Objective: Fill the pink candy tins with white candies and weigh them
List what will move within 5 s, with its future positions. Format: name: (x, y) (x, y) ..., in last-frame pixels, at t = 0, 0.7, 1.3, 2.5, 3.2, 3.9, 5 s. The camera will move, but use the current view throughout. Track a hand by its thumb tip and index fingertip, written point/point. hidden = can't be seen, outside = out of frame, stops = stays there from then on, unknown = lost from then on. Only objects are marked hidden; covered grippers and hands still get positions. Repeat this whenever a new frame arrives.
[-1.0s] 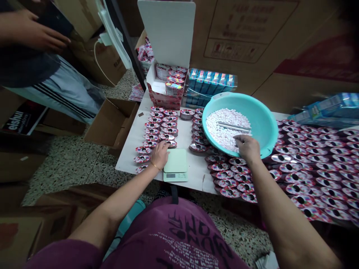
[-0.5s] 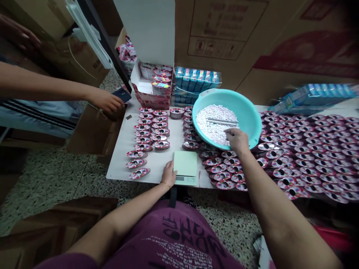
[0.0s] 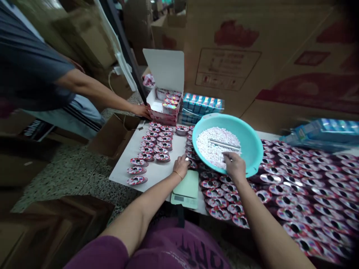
pink candy tin: (191, 164) (182, 187) (182, 187) (161, 163) (159, 164) stops
pink candy tin: hidden hidden (191, 158) (191, 158) (184, 181) (183, 184) (155, 172)
left hand: (188, 165)/(190, 164) (178, 193)/(177, 182) (174, 190)/(172, 176) (171, 167)/(176, 162) (181, 184)/(183, 183) (179, 187)/(178, 172) (176, 172)/(176, 163)

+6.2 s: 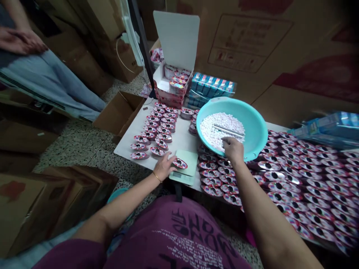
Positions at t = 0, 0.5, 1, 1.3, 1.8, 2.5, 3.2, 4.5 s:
left hand: (176, 168)/(177, 158) (175, 166)/(175, 154) (177, 166)/(181, 159) (179, 166)/(181, 160) (179, 167)/(180, 159) (174, 168)/(172, 155) (181, 170)/(183, 161) (189, 133)/(194, 127)
right hand: (224, 142)/(221, 140) (224, 142)/(221, 140) (225, 141)/(222, 138) (191, 158)/(187, 158) (181, 164)/(177, 165) (238, 143)/(236, 140) (239, 144)/(237, 141) (236, 144)/(234, 143)

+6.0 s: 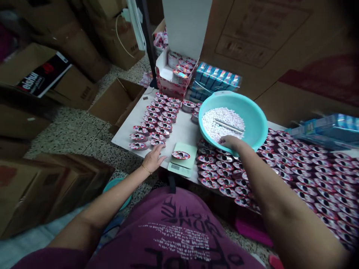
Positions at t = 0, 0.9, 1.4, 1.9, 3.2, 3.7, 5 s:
pink candy tin: (181, 155) (181, 155) (180, 155) (181, 156) (157, 150) stops
pink candy tin: hidden hidden hidden (208, 183) (209, 182) (185, 157) (184, 157)
left hand: (166, 157)/(166, 146) (168, 158)/(170, 154) (168, 159)/(169, 155) (178, 163)/(181, 150) (202, 181)/(200, 180) (176, 159)/(178, 150) (180, 160)/(184, 154)
right hand: (221, 146)/(220, 144) (194, 151)/(192, 150) (186, 152)/(182, 151) (240, 139)/(238, 136) (239, 138)/(236, 135) stops

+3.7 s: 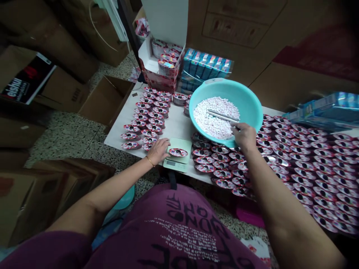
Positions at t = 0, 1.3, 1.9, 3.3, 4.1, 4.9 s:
left hand: (170, 155)/(171, 146) (174, 156)/(177, 150) (174, 156)/(177, 150) (177, 153)/(178, 146) (172, 151)/(168, 135) (177, 158)/(179, 143)
right hand: (232, 129)/(229, 126) (231, 129)/(228, 127) (231, 129)/(229, 126) (198, 138)/(194, 136) (229, 131)/(225, 128) (227, 131)/(224, 129)

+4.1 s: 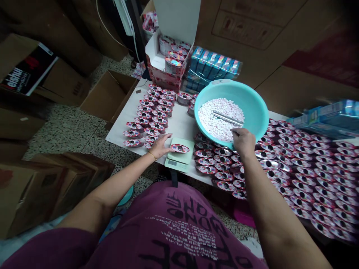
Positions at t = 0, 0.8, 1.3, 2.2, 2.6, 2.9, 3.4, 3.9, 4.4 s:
pink candy tin: (179, 149) (182, 151) (181, 149) (184, 156) (184, 143) (164, 147) (113, 132) (116, 131) (117, 129)
left hand: (175, 151)/(172, 135) (179, 158)/(182, 143) (177, 155)/(180, 140) (186, 156)/(182, 153) (186, 147)/(186, 141) (161, 150)/(160, 141) (112, 135)/(109, 130) (113, 125)/(113, 115) (183, 99)/(185, 99)
right hand: (234, 133)/(230, 130) (232, 133)/(229, 131) (232, 133)/(230, 131) (187, 146)/(184, 149) (192, 146)/(180, 141) (216, 129)/(211, 125) (225, 130)/(226, 127) (231, 131)/(229, 128) (232, 131)/(225, 128)

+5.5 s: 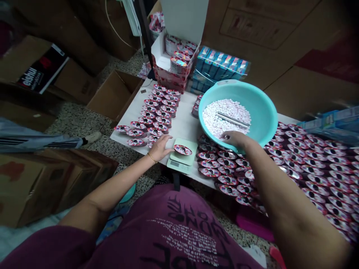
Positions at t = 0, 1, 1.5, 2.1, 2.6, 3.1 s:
pink candy tin: (182, 150) (183, 150) (182, 162) (185, 163) (191, 154) (189, 150)
left hand: (174, 150)/(173, 138) (180, 153)/(182, 147) (180, 155)/(183, 152) (185, 170)/(188, 157) (193, 152)/(190, 151) (187, 149)/(188, 140)
right hand: (224, 142)/(222, 139) (231, 135)/(229, 131) (182, 157)/(181, 149) (190, 153)/(186, 147) (195, 145)/(190, 147) (195, 143)/(194, 141)

